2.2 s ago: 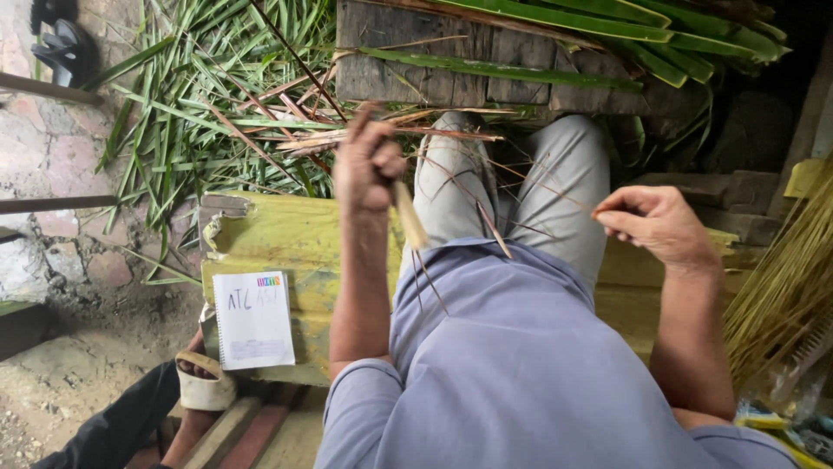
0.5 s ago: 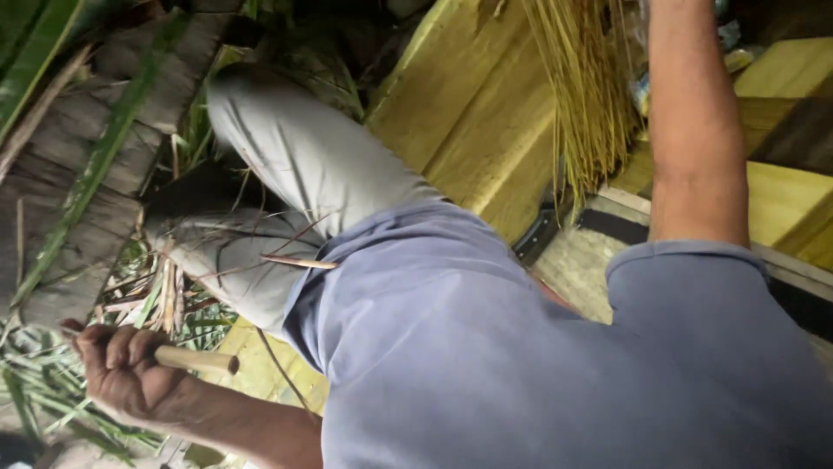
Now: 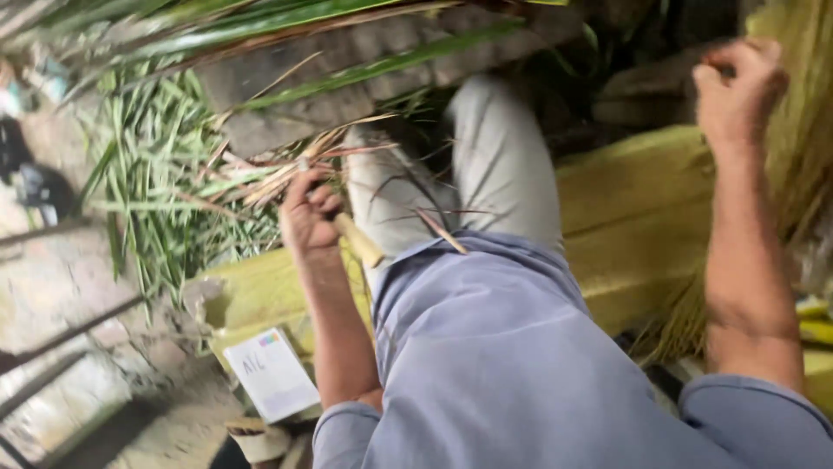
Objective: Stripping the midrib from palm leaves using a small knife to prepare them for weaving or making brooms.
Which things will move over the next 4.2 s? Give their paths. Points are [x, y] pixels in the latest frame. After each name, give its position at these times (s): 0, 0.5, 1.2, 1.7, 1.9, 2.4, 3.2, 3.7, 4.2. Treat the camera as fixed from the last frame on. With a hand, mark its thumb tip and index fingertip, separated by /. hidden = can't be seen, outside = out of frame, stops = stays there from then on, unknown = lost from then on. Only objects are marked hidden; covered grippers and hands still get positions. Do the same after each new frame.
small knife with wooden handle: [338, 219] [382, 225] [382, 224] [386, 224] [383, 223] [388, 219] [456, 245] stops
green palm leaf with midrib: hidden hidden hidden outside outside outside [339, 110] [353, 95] [351, 99]
left hand: [311, 175]/[312, 167] [358, 181]/[362, 169] [363, 178]/[363, 169] [366, 178]/[368, 170] [363, 178]/[364, 170] [367, 175]/[367, 167] [460, 190]/[457, 172] stops
right hand: [706, 68]/[711, 62] [552, 40]/[552, 31] [567, 39]/[564, 35] [509, 7]/outside outside [511, 31]/[504, 41] [495, 186]/[491, 185] [484, 179]/[478, 180] [479, 184]/[468, 185]

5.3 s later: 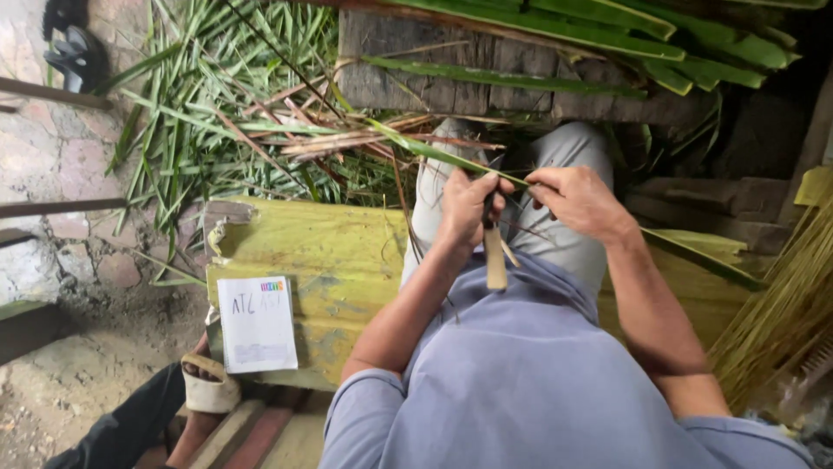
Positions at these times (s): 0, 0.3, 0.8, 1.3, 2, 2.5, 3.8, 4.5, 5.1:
small knife with wooden handle: [491, 232] [469, 226] [344, 197] [342, 200] [357, 200] [422, 207] [463, 211] [460, 217] [357, 186]
green palm leaf with midrib: [518, 181] [546, 200] [627, 199] [743, 141] [586, 188] [576, 175] [573, 197] [578, 211] [608, 225]
left hand: [491, 175]/[490, 174] [470, 174]/[466, 170] [319, 158]/[312, 156] [310, 169]/[307, 168] [325, 160]/[315, 157] [410, 160]/[400, 151] [463, 157]/[452, 148] [463, 162]/[452, 158] [358, 138]/[346, 138]
right hand: [538, 195]/[528, 191] [560, 207]/[555, 216] [686, 219]/[661, 206] [815, 129]/[806, 148] [534, 197]/[534, 184] [514, 167]/[515, 162] [518, 183]/[517, 179] [505, 172]/[497, 162] [555, 205]/[541, 201]

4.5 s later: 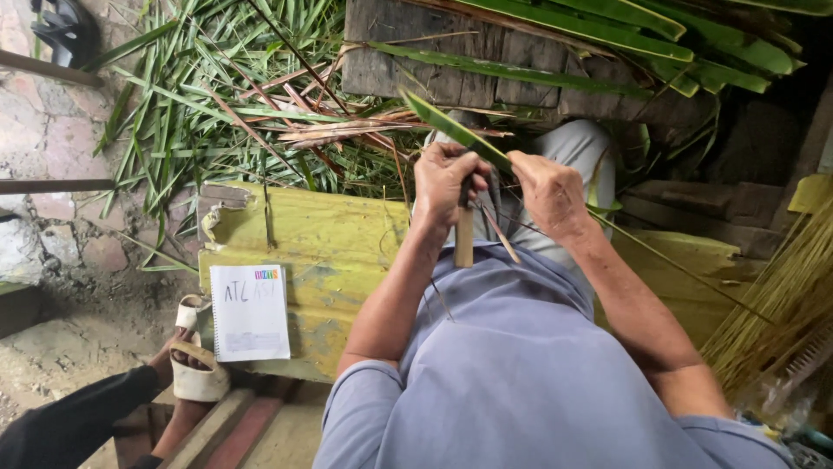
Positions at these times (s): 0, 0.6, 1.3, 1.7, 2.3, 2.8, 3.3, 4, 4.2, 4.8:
small knife with wooden handle: [465, 210] [362, 174] [425, 196] [392, 208] [488, 239] [489, 237] [486, 235] [385, 167] [448, 206] [497, 244]
green palm leaf with midrib: [586, 208] [615, 224] [599, 175] [567, 180] [547, 182] [547, 186] [544, 192] [583, 220] [576, 200] [556, 186]
left hand: [471, 154]/[460, 150] [364, 125]/[353, 124] [406, 133]/[406, 136] [360, 146]/[353, 148] [518, 185]/[526, 162] [516, 180]/[518, 162] [512, 177]/[516, 160] [359, 112]/[353, 97] [454, 141]/[451, 116] [527, 186]/[533, 169]
right hand: [514, 166]/[506, 156] [562, 201]/[548, 197] [573, 158]/[574, 153] [562, 173]/[557, 167] [552, 176]/[549, 178] [536, 182]/[532, 177] [543, 193]/[536, 195] [581, 221]/[574, 221] [573, 194]/[569, 195] [550, 189]/[550, 189]

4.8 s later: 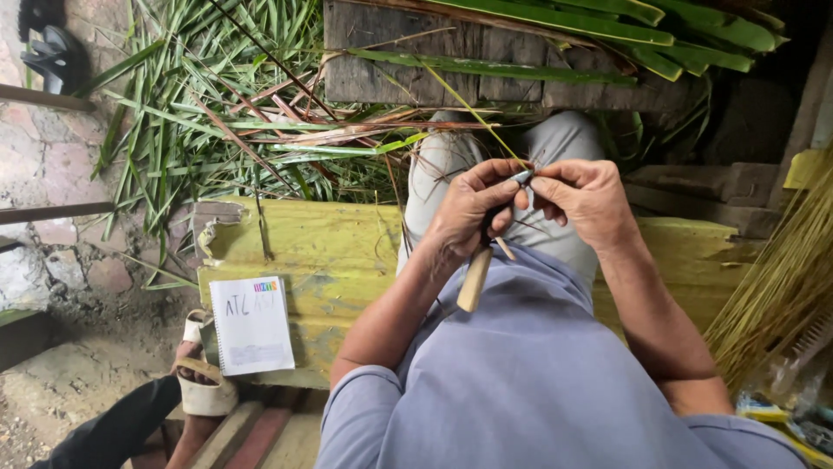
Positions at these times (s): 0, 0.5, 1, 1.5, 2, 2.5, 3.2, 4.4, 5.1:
small knife with wooden handle: [487, 242] [492, 236] [443, 204] [438, 211] [479, 229] [426, 195] [417, 226] [478, 239] [409, 203]
green palm leaf with midrib: [541, 180] [571, 203] [558, 209] [558, 201] [552, 204] [552, 213] [753, 91] [518, 175] [538, 200]
left hand: [512, 182]/[517, 165] [512, 175]/[516, 159] [446, 139]/[443, 120] [444, 144]/[445, 120] [498, 170]/[500, 151] [426, 136]/[413, 115] [427, 173]/[429, 149] [496, 185]/[496, 167] [406, 138]/[393, 117]
right hand: [536, 183]/[536, 183] [531, 176]/[526, 174] [545, 202]/[542, 197] [552, 194]/[549, 192] [545, 199]/[545, 199] [541, 216]/[539, 211] outside/[796, 120] [524, 188]/[516, 188] [552, 218]/[538, 211]

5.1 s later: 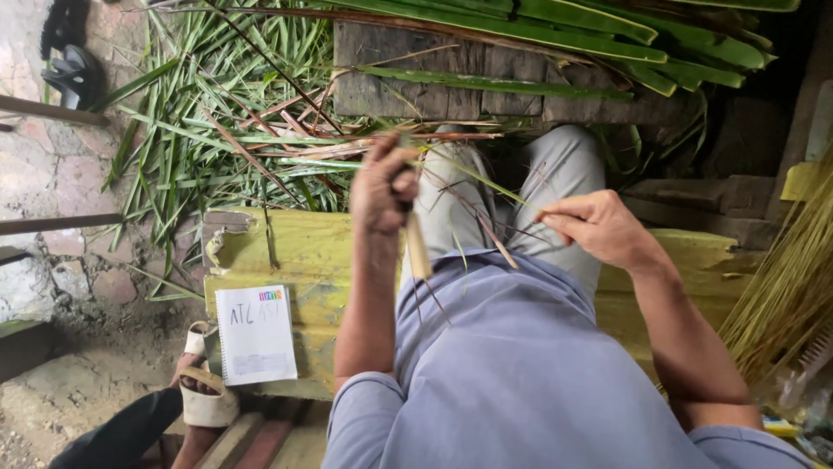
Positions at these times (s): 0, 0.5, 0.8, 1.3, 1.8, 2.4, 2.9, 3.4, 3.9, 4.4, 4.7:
small knife with wooden handle: [410, 211] [455, 244] [479, 251] [454, 230] [377, 194] [477, 251] [410, 204] [462, 235] [436, 208] [447, 225] [449, 225]
green palm leaf with midrib: [536, 208] [525, 186] [514, 190] [518, 200] [552, 210] [512, 185] [541, 217] [522, 186] [519, 197] stops
left hand: [407, 147]/[395, 126] [470, 186]/[468, 159] [499, 200]/[503, 181] [463, 173]/[467, 148] [358, 135]/[354, 124] [503, 201]/[508, 182] [402, 142]/[400, 123] [475, 182]/[475, 160] [446, 155]/[446, 141] [469, 183]/[473, 171] [467, 180]/[472, 161]
right hand: [550, 226]/[537, 219] [542, 204]/[531, 199] [530, 207]/[522, 202] [536, 215]/[526, 213] [585, 229]/[569, 232] [538, 210]/[532, 203] [571, 239]/[562, 230] [536, 200]/[532, 189] [538, 209]/[533, 204] [541, 203]/[537, 196] [538, 203]/[534, 197]

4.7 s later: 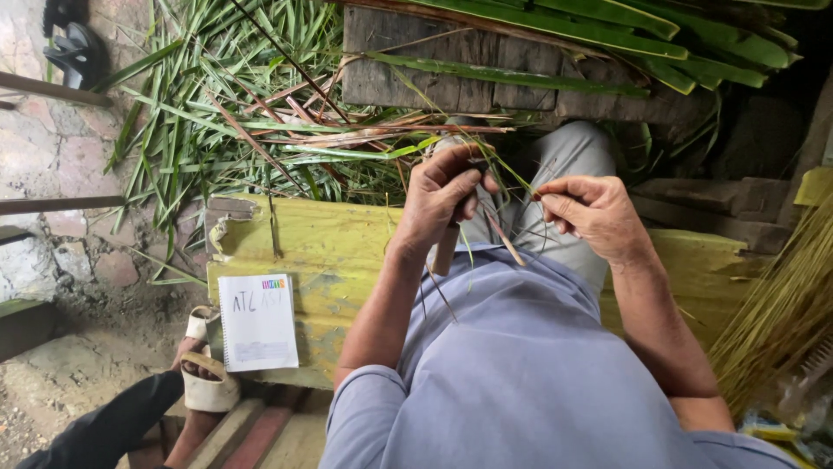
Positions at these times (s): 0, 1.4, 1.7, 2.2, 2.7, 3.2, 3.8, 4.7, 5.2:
small knife with wooden handle: [454, 219] [459, 215] [441, 204] [466, 225] [428, 203] [372, 175] [477, 243] [410, 187] [423, 215]
green palm leaf with midrib: [531, 190] [528, 195] [533, 195] [531, 186] [541, 203] [581, 223] [539, 192] [559, 230] [574, 204]
left hand: [474, 174]/[480, 154] [461, 151]/[460, 133] [434, 142]/[431, 124] [476, 165]/[480, 142] [429, 141]/[432, 117] [337, 106]/[340, 87] [500, 190]/[512, 165] [389, 124]/[383, 107] [422, 148]/[417, 132]
right hand: [545, 199]/[542, 192] [546, 212]/[543, 204] [557, 213]/[553, 205] [548, 206]/[543, 200] [566, 225]/[562, 218] [610, 244]/[601, 227] [564, 212]/[556, 205] [593, 254]/[583, 243] [599, 228]/[592, 218]

